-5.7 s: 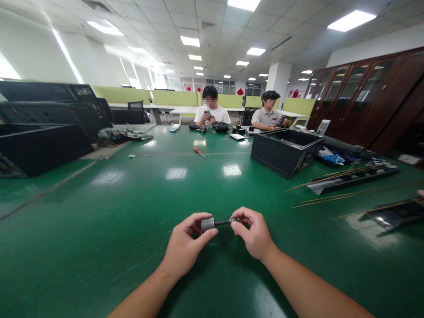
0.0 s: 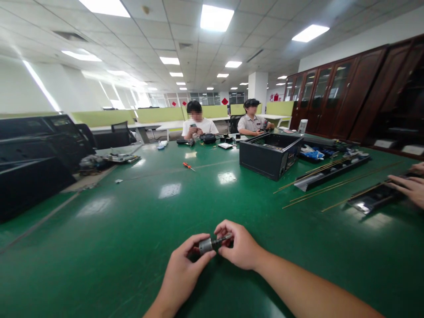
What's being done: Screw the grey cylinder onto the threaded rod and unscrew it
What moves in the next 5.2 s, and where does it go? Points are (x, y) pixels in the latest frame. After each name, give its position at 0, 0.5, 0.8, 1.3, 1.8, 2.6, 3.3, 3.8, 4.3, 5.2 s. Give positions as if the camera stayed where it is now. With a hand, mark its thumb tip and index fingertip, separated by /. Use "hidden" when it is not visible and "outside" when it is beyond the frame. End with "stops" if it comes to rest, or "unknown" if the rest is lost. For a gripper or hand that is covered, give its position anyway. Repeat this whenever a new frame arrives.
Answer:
right hand: (222, 251)/(215, 236) (218, 251)/(214, 240) (217, 251)/(214, 241) (216, 247)/(215, 242) (217, 246)/(216, 241) (218, 247)/(217, 244) (218, 248)/(218, 245) (219, 248)/(219, 245) stops

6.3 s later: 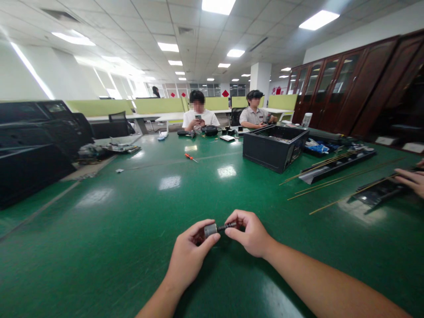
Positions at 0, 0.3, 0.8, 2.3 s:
left hand: (218, 234)/(215, 224) (217, 232)/(214, 222) (215, 231)/(213, 222) (212, 226)/(209, 219)

